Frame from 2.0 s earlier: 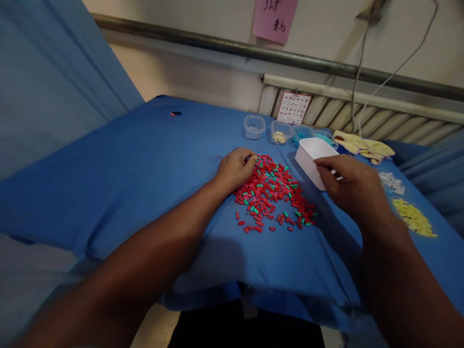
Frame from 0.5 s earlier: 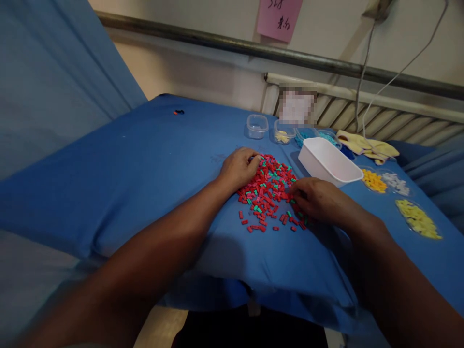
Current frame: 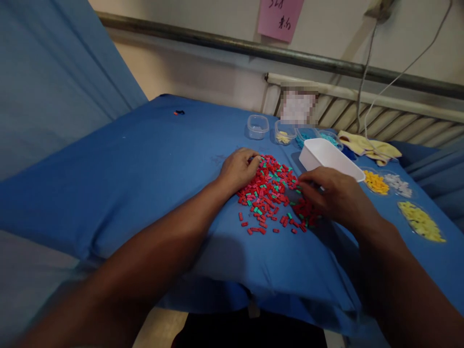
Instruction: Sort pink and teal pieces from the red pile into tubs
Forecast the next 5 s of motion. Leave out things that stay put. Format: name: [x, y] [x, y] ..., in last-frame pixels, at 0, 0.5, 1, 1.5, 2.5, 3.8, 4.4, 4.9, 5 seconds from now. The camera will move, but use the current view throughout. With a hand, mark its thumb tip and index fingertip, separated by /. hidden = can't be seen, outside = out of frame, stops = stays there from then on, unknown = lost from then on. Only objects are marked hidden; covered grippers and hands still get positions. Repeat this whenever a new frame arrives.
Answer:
right hand: [303, 185]/[299, 184] [311, 177]/[303, 172] [303, 184]/[298, 181] [294, 187]/[289, 188] [349, 163]/[340, 155] [291, 194]/[285, 195] [285, 195]/[272, 193] [285, 195]/[278, 196] [285, 197]/[277, 199]

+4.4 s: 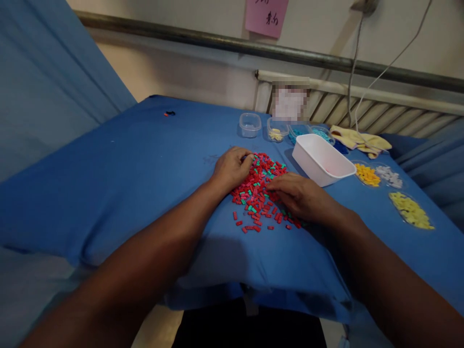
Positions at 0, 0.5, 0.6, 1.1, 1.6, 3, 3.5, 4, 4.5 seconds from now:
left hand: [252, 156]/[254, 160] [252, 156]/[254, 159] [252, 156]/[254, 158] [252, 156]/[254, 159] [251, 156]/[254, 161] [276, 179]/[282, 175] [237, 147]/[241, 144] [238, 151]/[242, 148] [239, 152]/[243, 149]
right hand: [279, 192]/[266, 192] [279, 193]/[272, 194] [279, 195]/[272, 196] [286, 201]/[277, 200] [288, 198]/[279, 193] [280, 182]/[277, 180] [276, 188]/[271, 186] [270, 192]/[262, 190] [274, 194]/[265, 197]

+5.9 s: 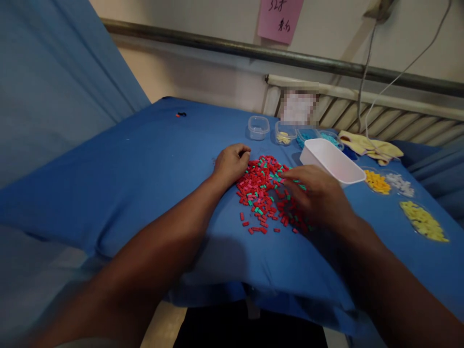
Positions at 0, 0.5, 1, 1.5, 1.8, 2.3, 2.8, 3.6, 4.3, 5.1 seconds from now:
right hand: [286, 183]/[279, 178] [272, 192]/[265, 189] [266, 198]/[262, 202] [268, 197]/[269, 201] [261, 198]/[260, 200] [265, 203]/[268, 210] [260, 196]/[263, 202] [336, 157]/[333, 154] [287, 178]/[281, 175] [251, 205]/[243, 204]

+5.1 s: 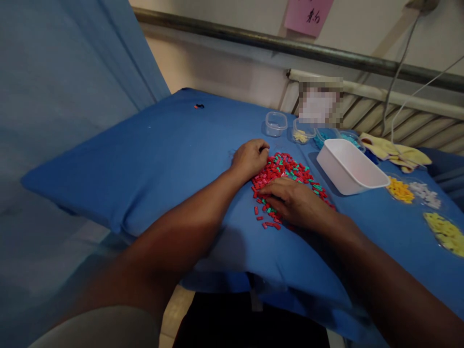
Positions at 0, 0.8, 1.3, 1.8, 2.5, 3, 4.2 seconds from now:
pile of red and teal pieces: [284, 187] [284, 187] [284, 187] [293, 194] [288, 195] [283, 193] [283, 193]
left hand: [265, 151]/[270, 149] [265, 150]/[269, 149] [263, 149]/[267, 147] [284, 176]/[293, 166] [279, 171]/[283, 160] [277, 160]/[279, 153] [260, 143]/[261, 140]
right hand: [265, 199]/[257, 197] [360, 160]/[355, 153] [359, 165]/[346, 157] [308, 192]/[290, 187] [311, 194]/[297, 192] [312, 187]/[299, 181] [286, 191]/[278, 193]

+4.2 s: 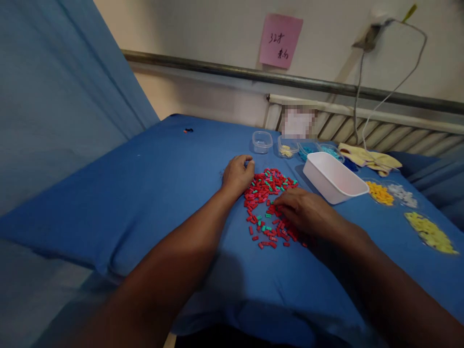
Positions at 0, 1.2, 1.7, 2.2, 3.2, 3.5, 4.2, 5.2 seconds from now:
right hand: [280, 207]/[273, 210] [295, 191]/[285, 185] [302, 194]/[294, 188] [295, 198]/[288, 197] [292, 189]/[288, 187] [338, 167]/[337, 163] [290, 191]/[278, 183] [280, 204]/[270, 201]

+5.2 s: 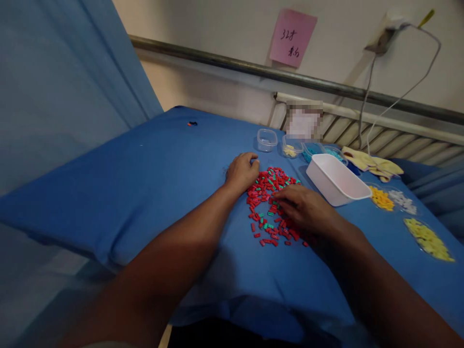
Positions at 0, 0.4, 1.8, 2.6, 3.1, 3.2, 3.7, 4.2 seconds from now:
right hand: [282, 202]/[273, 199] [279, 201]/[271, 196] [273, 200]/[264, 202] [286, 201]/[276, 201] [286, 204]/[276, 206] [288, 204]/[279, 206] [280, 204]/[278, 209] [292, 191]/[287, 190]

